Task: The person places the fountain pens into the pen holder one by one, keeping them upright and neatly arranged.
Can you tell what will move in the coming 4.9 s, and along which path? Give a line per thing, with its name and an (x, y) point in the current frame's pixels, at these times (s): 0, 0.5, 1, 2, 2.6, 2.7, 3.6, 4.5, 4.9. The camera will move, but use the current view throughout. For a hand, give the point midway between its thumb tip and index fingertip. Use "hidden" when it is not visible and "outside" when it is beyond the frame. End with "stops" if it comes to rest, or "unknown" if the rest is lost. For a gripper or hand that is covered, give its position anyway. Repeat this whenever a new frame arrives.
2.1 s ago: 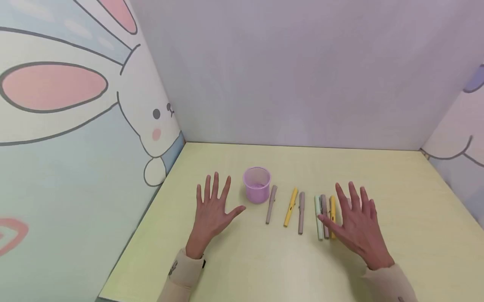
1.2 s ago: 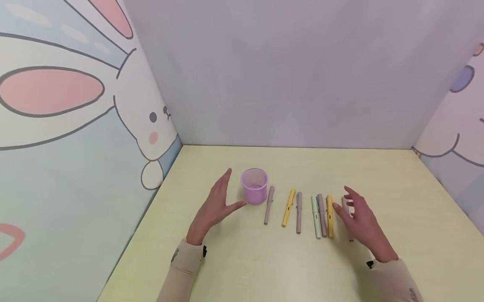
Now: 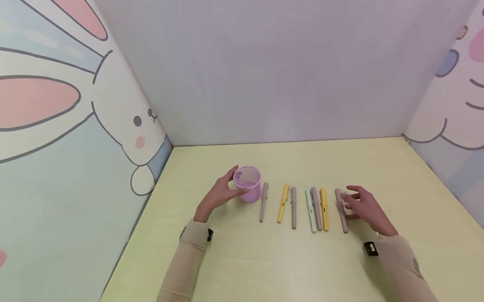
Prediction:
mauve fountain pen: (342, 211) (342, 211) (341, 210) (343, 208) (341, 203) (341, 202) (330, 191) (305, 183) (296, 177)

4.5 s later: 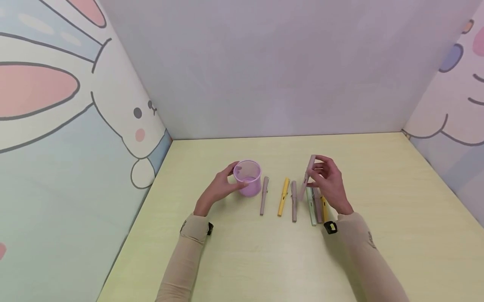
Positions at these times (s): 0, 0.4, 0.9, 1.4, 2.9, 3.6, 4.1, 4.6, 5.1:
mauve fountain pen: (307, 177) (298, 172) (279, 167) (271, 163) (253, 172) stops
right hand: (314, 164) (305, 159) (285, 153) (278, 149) (269, 150) (295, 152) (313, 154) (322, 164) (327, 175)

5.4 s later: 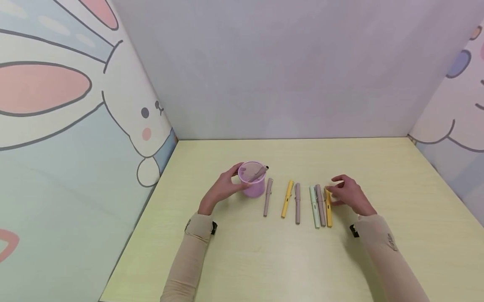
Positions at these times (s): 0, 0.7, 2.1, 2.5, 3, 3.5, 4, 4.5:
yellow fountain pen: (328, 207) (327, 206) (329, 207) (330, 206) (329, 198) (329, 191) (327, 187) (318, 184)
right hand: (332, 186) (330, 192) (332, 193) (333, 190) (334, 182) (336, 174) (336, 171) (327, 168)

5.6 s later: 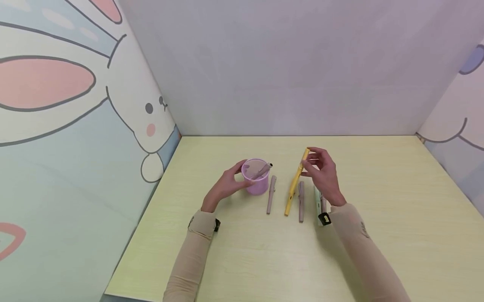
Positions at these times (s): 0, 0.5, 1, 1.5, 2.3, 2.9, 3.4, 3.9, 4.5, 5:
yellow fountain pen: (299, 171) (287, 166) (278, 160) (272, 161) (261, 172) stops
right hand: (308, 155) (295, 151) (288, 145) (283, 148) (293, 153) (312, 157) (326, 163) (329, 173) (328, 183) (326, 185)

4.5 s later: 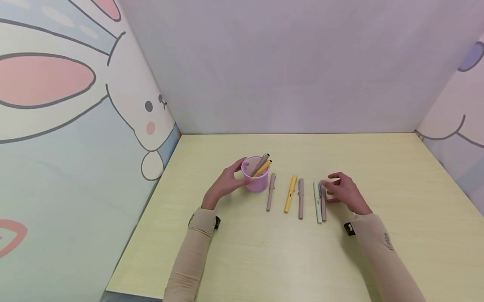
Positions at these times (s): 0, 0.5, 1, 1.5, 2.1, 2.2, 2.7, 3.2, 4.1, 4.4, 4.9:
mauve fountain pen: (324, 201) (324, 201) (324, 201) (324, 202) (324, 202) (324, 202) (324, 203) (327, 203) (325, 194) (323, 187) (315, 179)
right hand: (328, 181) (326, 182) (324, 185) (323, 188) (322, 188) (323, 188) (324, 189) (325, 187) (329, 177) (329, 170) (322, 164)

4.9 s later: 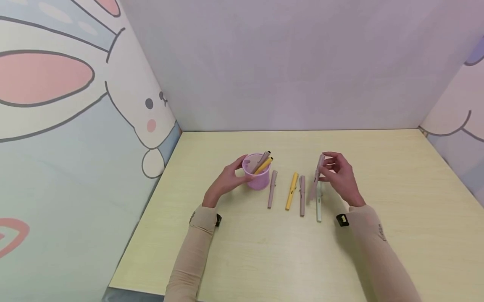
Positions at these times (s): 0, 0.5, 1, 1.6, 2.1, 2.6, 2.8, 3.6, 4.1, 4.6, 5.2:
mauve fountain pen: (317, 177) (301, 176) (293, 172) (284, 169) (282, 163) (279, 159) (279, 156) (269, 161) (263, 168) stops
right hand: (323, 161) (308, 159) (301, 157) (292, 156) (292, 151) (291, 147) (290, 145) (283, 149) (293, 151) (309, 153) (318, 161)

